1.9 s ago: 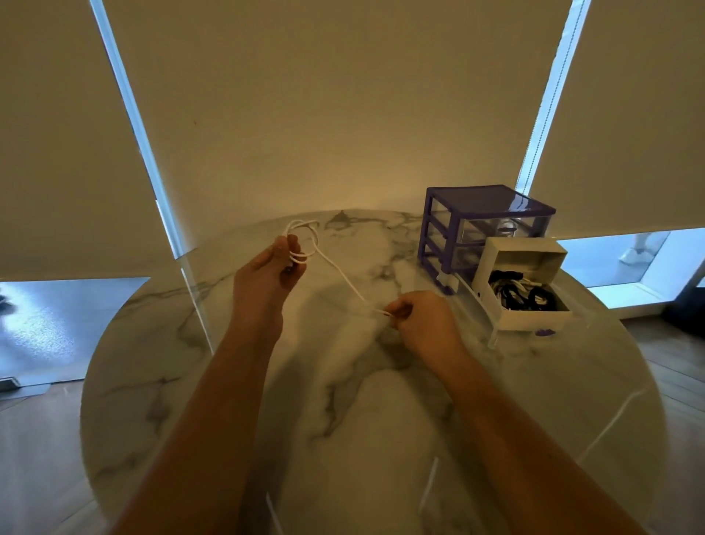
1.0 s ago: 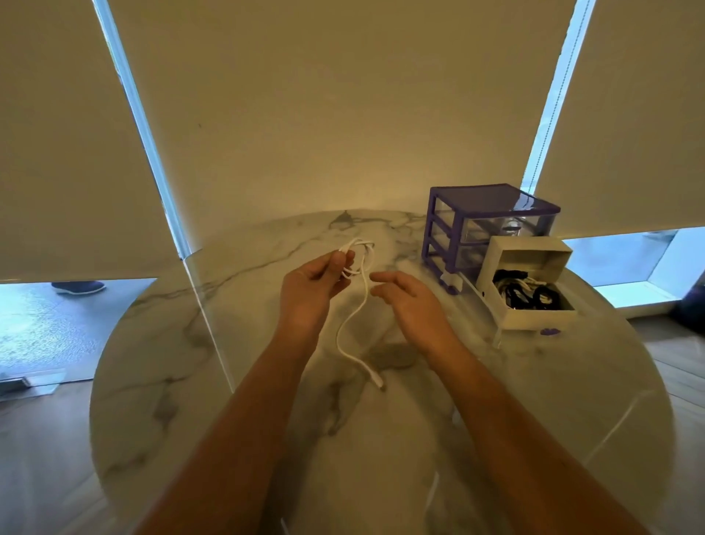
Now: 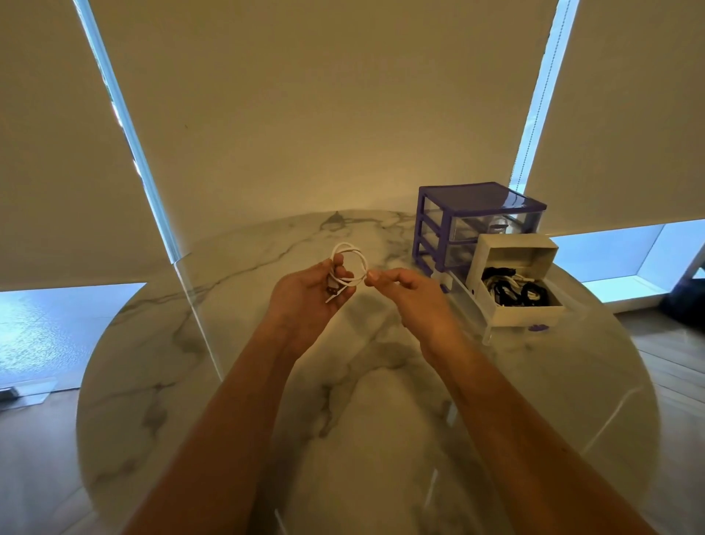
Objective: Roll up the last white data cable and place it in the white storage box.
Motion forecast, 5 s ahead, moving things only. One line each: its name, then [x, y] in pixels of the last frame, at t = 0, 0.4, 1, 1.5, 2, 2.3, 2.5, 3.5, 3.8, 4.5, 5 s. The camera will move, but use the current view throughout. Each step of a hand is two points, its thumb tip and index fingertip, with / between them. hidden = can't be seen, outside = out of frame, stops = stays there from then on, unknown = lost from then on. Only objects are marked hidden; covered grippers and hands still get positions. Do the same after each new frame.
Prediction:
white USB data cable: [348, 267] [353, 271] [314, 260] [345, 265] [368, 271] [370, 277] [365, 274] [294, 250] [313, 254] [352, 261] [364, 277]
left hand: [333, 262]/[349, 261] [336, 258]/[351, 275] [297, 247]/[309, 254] [328, 255]/[336, 258] [354, 260]/[362, 265] [356, 261]/[362, 269] [349, 258]/[354, 264] [273, 241]/[277, 240] [297, 247]/[299, 243] [334, 254]/[343, 253] [348, 258]/[358, 284]
right hand: [372, 272]/[366, 278] [378, 268]/[373, 274] [384, 302]/[382, 301] [405, 276]/[395, 269] [393, 273]/[377, 265] [383, 280]/[367, 277] [374, 285]/[358, 277] [392, 321]/[376, 313] [363, 341]/[351, 304] [358, 288]/[364, 276] [377, 280]/[379, 272]

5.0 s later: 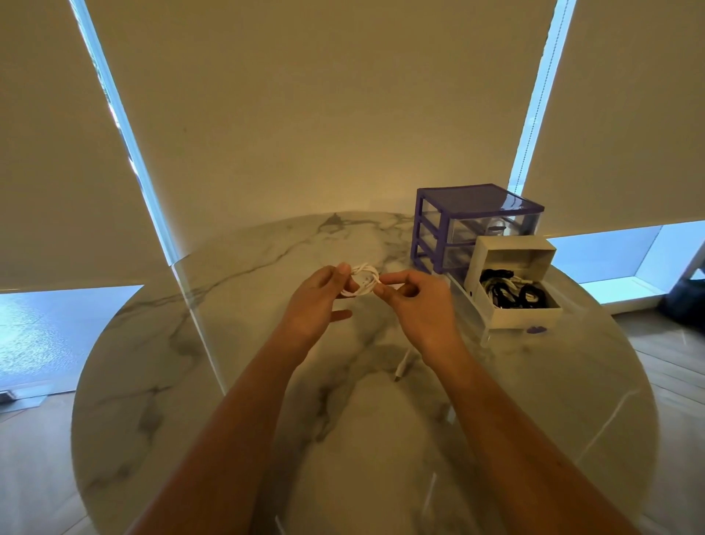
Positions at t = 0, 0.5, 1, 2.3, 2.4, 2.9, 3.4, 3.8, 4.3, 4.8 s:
white USB data cable: [361, 280] [361, 287] [346, 307] [383, 309] [382, 307] [370, 294] [371, 289] [333, 276] [349, 285] [354, 288]
left hand: [345, 261]/[356, 287] [348, 277]/[363, 279] [355, 281]/[358, 299] [372, 293]/[383, 288] [372, 291]/[382, 286] [357, 281]/[364, 271] [352, 277]/[357, 269] [320, 264]/[321, 255] [332, 271]/[342, 267] [341, 274]/[363, 260]
right hand: [375, 283]/[377, 275] [380, 279]/[383, 274] [365, 286]/[362, 273] [401, 275]/[395, 276] [404, 274]/[395, 277] [384, 280]/[363, 291] [358, 306]/[357, 282] [357, 342]/[347, 310] [349, 333]/[339, 320] [360, 298]/[350, 327]

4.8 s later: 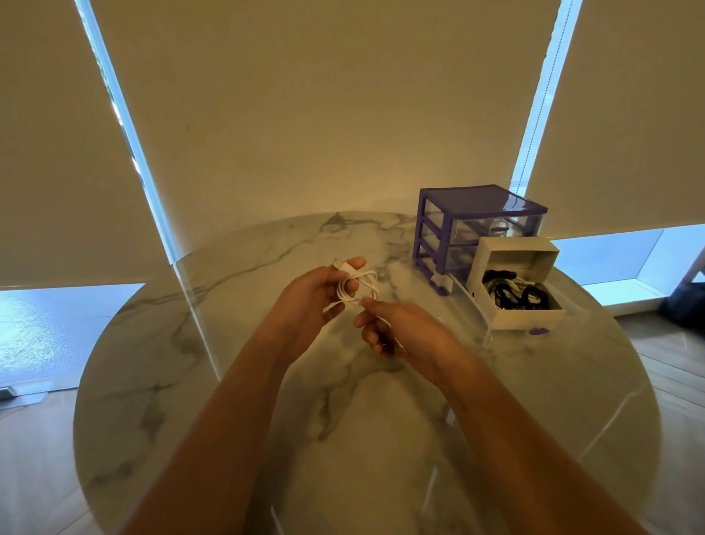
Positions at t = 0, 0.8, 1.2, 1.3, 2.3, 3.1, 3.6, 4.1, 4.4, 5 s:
white USB data cable: [357, 288] [350, 273] [370, 279] [371, 277] [377, 277] [384, 283] [387, 283] [378, 279] [377, 280] [387, 284]
left hand: [343, 274]/[366, 259] [336, 271]/[339, 257] [353, 276]/[359, 262] [354, 275]/[361, 261] [362, 279]/[365, 265] [368, 284]/[371, 272] [371, 286]/[373, 272] [363, 286]/[364, 271] [364, 284]/[366, 271] [381, 280]/[383, 282]
right hand: [362, 297]/[352, 326] [375, 294]/[355, 306] [386, 297]/[374, 295] [385, 293]/[373, 289] [395, 281]/[388, 267] [381, 288]/[397, 264] [386, 287]/[404, 256] [384, 277]/[379, 281] [386, 276]/[372, 275] [382, 283]/[370, 288]

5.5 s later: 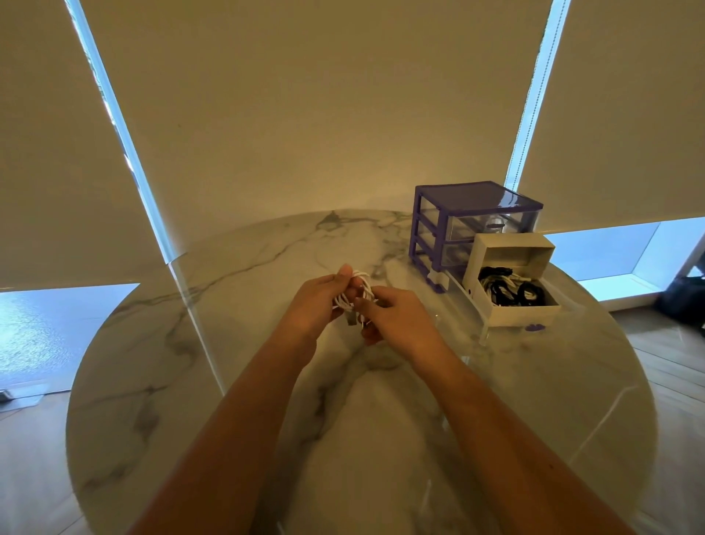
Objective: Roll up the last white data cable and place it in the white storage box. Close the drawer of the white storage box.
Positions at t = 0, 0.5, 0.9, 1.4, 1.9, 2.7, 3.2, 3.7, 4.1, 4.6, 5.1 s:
white USB data cable: [355, 295] [344, 272] [351, 271] [348, 277] [394, 278] [522, 268] [516, 272] [512, 273] [509, 270] [509, 271] [515, 268]
left hand: [347, 266]/[365, 283] [328, 256]/[349, 262] [338, 258]/[355, 260] [336, 259]/[357, 264] [382, 269]/[391, 273] [496, 274]/[472, 261] [500, 270]/[472, 258] [491, 274]/[471, 261] [498, 267]/[472, 260] [495, 272]/[469, 259] [482, 233]/[479, 259]
right hand: [358, 295]/[350, 299] [357, 282]/[351, 278] [354, 288]/[358, 276] [350, 296]/[355, 286] [404, 285]/[403, 275] [536, 259]/[532, 257] [528, 258]/[543, 258] [521, 275]/[523, 267] [512, 275]/[522, 274] [514, 284]/[516, 277] [554, 228]/[546, 249]

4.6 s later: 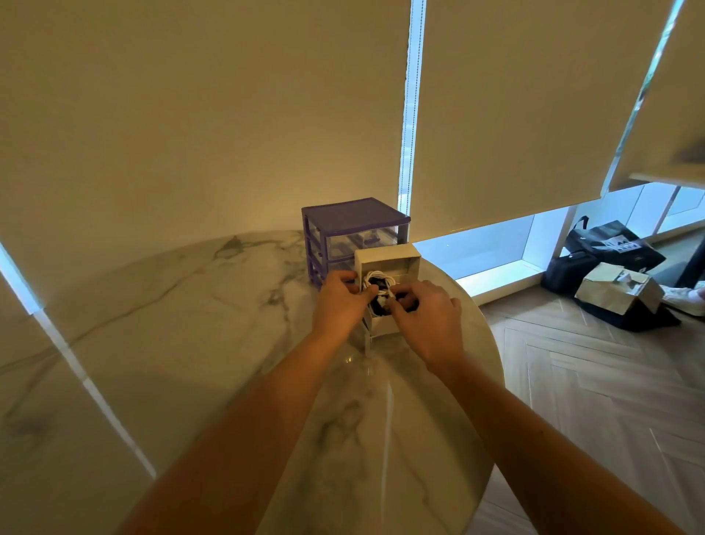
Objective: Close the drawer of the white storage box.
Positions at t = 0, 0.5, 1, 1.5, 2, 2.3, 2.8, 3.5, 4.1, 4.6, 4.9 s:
left hand: [376, 284]/[354, 275] [358, 250]/[360, 275] [371, 262]/[355, 273] [366, 260]/[359, 269] [369, 276]/[363, 282] [377, 281]/[370, 293] [387, 293]/[363, 286] [393, 292]/[350, 285] [389, 283]/[354, 287] [385, 300]/[354, 283] [385, 297]/[355, 281]
right hand: [390, 295]/[393, 287] [416, 239]/[418, 257] [399, 243]/[397, 247] [402, 247]/[400, 246] [399, 256]/[403, 260] [400, 270]/[402, 276] [407, 286]/[409, 284] [397, 280]/[401, 276] [402, 263]/[405, 261] [409, 269]/[409, 263] [410, 270]/[407, 263]

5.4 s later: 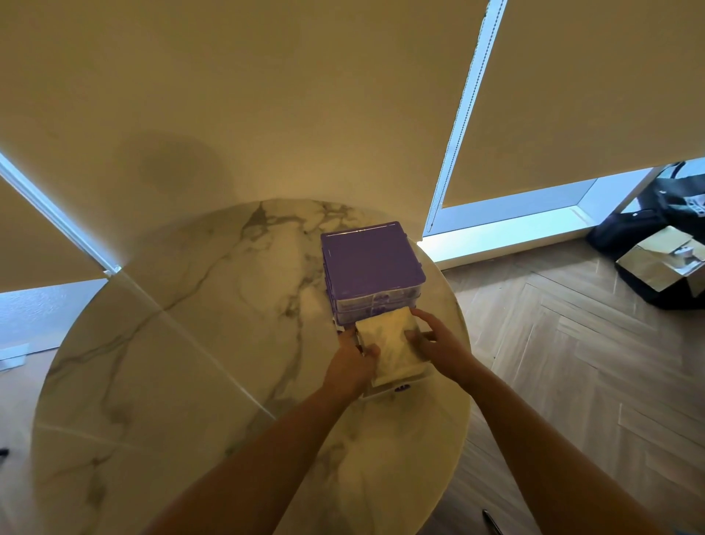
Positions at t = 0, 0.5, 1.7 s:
left hand: [377, 342]/[357, 325] [379, 349]/[364, 337] [376, 355]/[349, 353]
right hand: [404, 327]/[409, 310] [407, 336]/[413, 325] [404, 337]/[411, 339]

